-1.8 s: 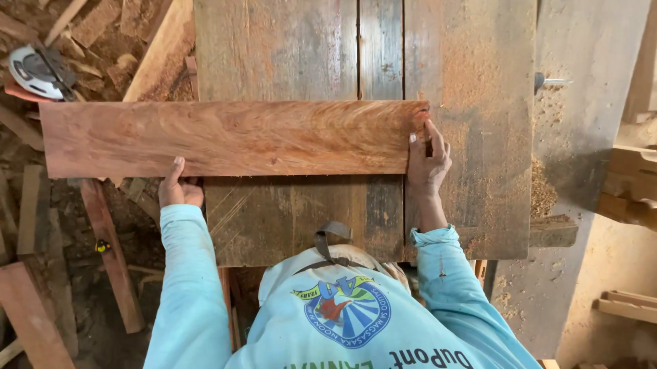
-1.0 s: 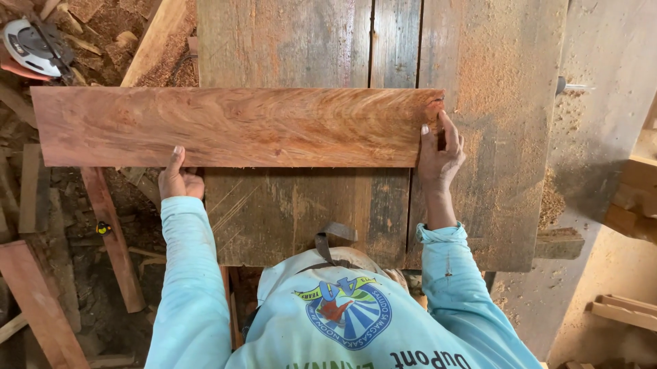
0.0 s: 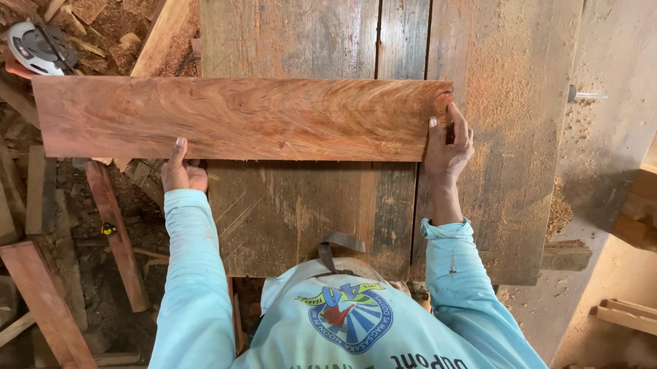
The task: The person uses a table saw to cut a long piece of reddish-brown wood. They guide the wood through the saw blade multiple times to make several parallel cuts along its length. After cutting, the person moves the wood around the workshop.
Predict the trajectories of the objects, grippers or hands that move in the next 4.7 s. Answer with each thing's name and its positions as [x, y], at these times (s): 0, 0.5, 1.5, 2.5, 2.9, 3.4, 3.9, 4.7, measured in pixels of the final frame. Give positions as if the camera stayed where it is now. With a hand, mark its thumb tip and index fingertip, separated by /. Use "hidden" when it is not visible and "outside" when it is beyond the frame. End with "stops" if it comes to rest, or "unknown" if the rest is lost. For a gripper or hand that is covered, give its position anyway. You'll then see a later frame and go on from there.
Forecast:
long reddish-brown wooden plank: [241, 119] [239, 109] [240, 85] [241, 51] [240, 34] outside outside [219, 148]
left hand: [179, 142]/[180, 138] [179, 131]/[178, 129] [178, 110]/[176, 107] [174, 78]/[171, 77] [173, 62]/[173, 63] [170, 18]/[171, 22] [168, 21]/[166, 26] [177, 172]/[175, 165]
right hand: [434, 121]/[452, 106] [434, 112]/[452, 97] [437, 86]/[454, 70] [439, 52]/[456, 34] [442, 32]/[459, 13] outside outside [425, 173]/[442, 158]

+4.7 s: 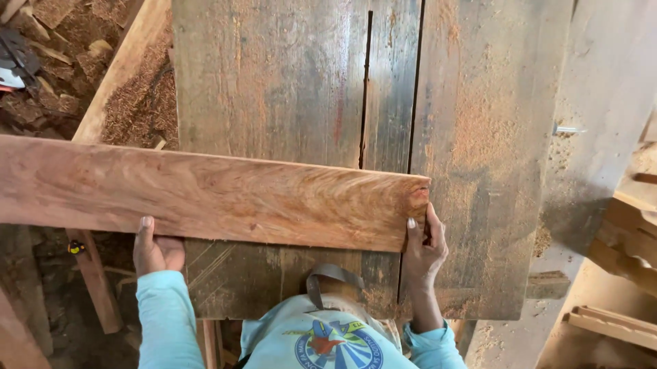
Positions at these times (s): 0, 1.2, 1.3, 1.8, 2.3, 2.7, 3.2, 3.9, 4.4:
long reddish-brown wooden plank: [195, 197] [218, 176] [217, 172] [214, 159] [212, 164] [220, 166] [228, 183] [208, 168] [219, 154]
left hand: [148, 219]/[147, 207] [151, 207]/[142, 197] [152, 205]/[143, 193] [151, 191]/[145, 177] [150, 185]/[151, 175] [145, 185]/[140, 174] [146, 188]/[135, 170] [154, 181]/[149, 173] [149, 173]/[153, 164]
right hand: [413, 221]/[430, 205] [416, 193]/[431, 184] [415, 190]/[430, 181] [415, 176]/[431, 165] [420, 167]/[434, 156] [414, 168]/[426, 161] [432, 167]/[436, 180] [423, 169]/[434, 161] [424, 158]/[436, 150]

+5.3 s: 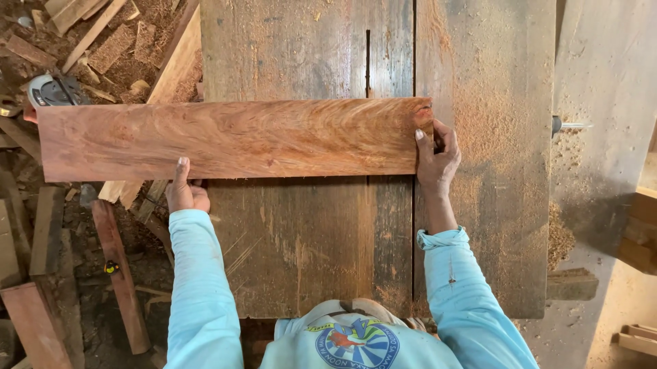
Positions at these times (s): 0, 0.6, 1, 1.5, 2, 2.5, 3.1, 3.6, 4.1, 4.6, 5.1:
long reddish-brown wooden plank: [234, 139] [233, 131] [233, 124] [232, 112] [229, 93] [222, 55] [242, 95] [216, 191] [231, 183] [234, 172] [226, 160]
left hand: [180, 159]/[182, 158] [181, 153]/[181, 149] [181, 147]/[181, 144] [181, 134]/[180, 132] [179, 115]/[178, 115] [179, 74]/[181, 80] [174, 124]/[177, 120] [181, 214]/[177, 203] [178, 211]/[172, 204] [179, 199]/[174, 191] [181, 185]/[175, 178]
right hand: [420, 132]/[431, 123] [419, 122]/[430, 112] [420, 114]/[430, 105] [421, 102]/[432, 93] [421, 81]/[430, 71] [420, 33]/[428, 26] [430, 89]/[437, 71] [415, 205]/[426, 191] [415, 196]/[425, 184] [412, 185]/[424, 175] [414, 169]/[424, 157]

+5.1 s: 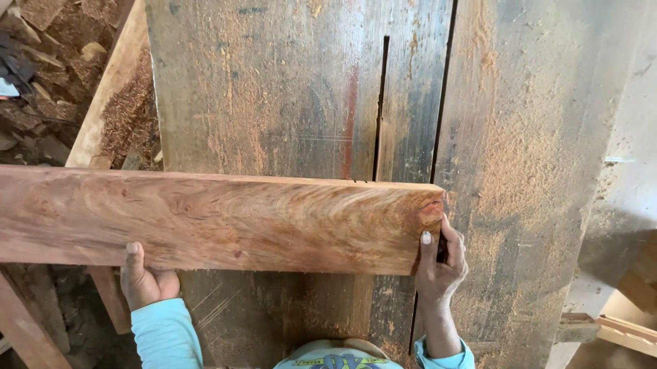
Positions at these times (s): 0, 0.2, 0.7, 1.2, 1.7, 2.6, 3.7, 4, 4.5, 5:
long reddish-brown wooden plank: [190, 221] [185, 217] [179, 209] [176, 194] [176, 182] [176, 161] [172, 127] [170, 100] [177, 50] [198, 203]
left hand: [134, 247]/[130, 225] [132, 242]/[131, 223] [131, 230]/[130, 211] [128, 213]/[131, 200] [126, 202]/[128, 188] [124, 183]/[131, 172] [117, 148]/[123, 139] [114, 121]/[121, 115] [108, 80]/[111, 75] [108, 208]/[118, 187]
right hand: [428, 234]/[442, 220] [429, 228]/[441, 213] [430, 214]/[444, 198] [432, 200]/[448, 184] [434, 185]/[450, 171] [439, 165]/[454, 150] [445, 127]/[459, 112] [449, 96]/[462, 80] [462, 12]/outside [425, 235]/[447, 212]

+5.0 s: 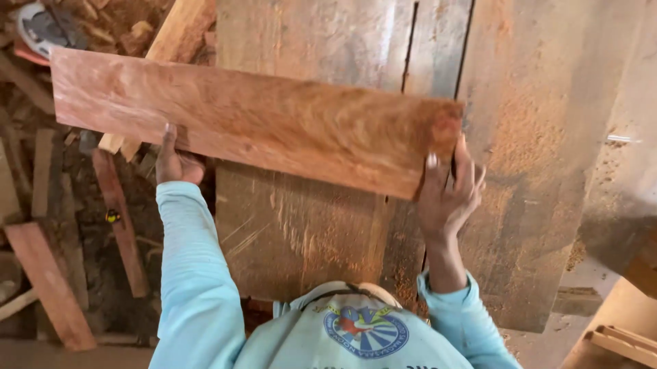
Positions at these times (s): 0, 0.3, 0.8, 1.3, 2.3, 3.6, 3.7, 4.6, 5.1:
long reddish-brown wooden plank: [246, 121] [224, 165] [230, 160] [251, 155] [229, 145] [221, 124] [221, 121] [226, 101] [227, 91]
left hand: [166, 129]/[173, 116] [175, 172]/[180, 162] [180, 178]/[182, 165] [187, 176]/[179, 163] [184, 169]/[179, 158] [185, 145]/[182, 143] [184, 141]/[182, 138] [185, 121]/[184, 118] [183, 111]/[182, 109]
right hand: [440, 158]/[461, 139] [417, 220]/[439, 204] [423, 200]/[442, 187] [423, 192]/[443, 184] [428, 178]/[447, 166] [435, 144]/[454, 130] [435, 142]/[455, 129] [440, 122]/[460, 109] [443, 109]/[462, 96]

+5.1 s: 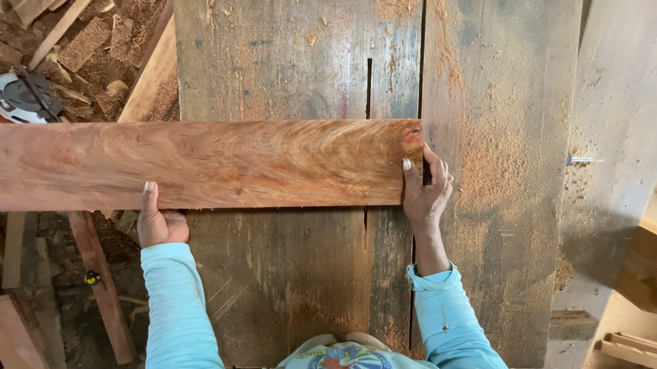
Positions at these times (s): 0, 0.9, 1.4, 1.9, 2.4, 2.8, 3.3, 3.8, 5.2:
long reddish-brown wooden plank: [190, 166] [189, 126] [186, 74] [204, 87] [209, 240] [191, 255] [223, 239] [217, 232] [191, 214]
left hand: [149, 186]/[149, 182] [146, 147]/[148, 143] [143, 94]/[144, 92] [143, 109]/[146, 106] [157, 251]/[160, 234] [160, 277]/[158, 259] [160, 268]/[156, 250] [152, 262]/[149, 244] [146, 236]/[149, 223]
right hand: [407, 162]/[424, 147] [409, 121]/[424, 109] [410, 59]/[421, 48] [422, 67]/[427, 57] [411, 264]/[428, 245] [405, 264]/[417, 246] [405, 253]/[420, 243] [403, 244]/[419, 232] [400, 216]/[416, 204]

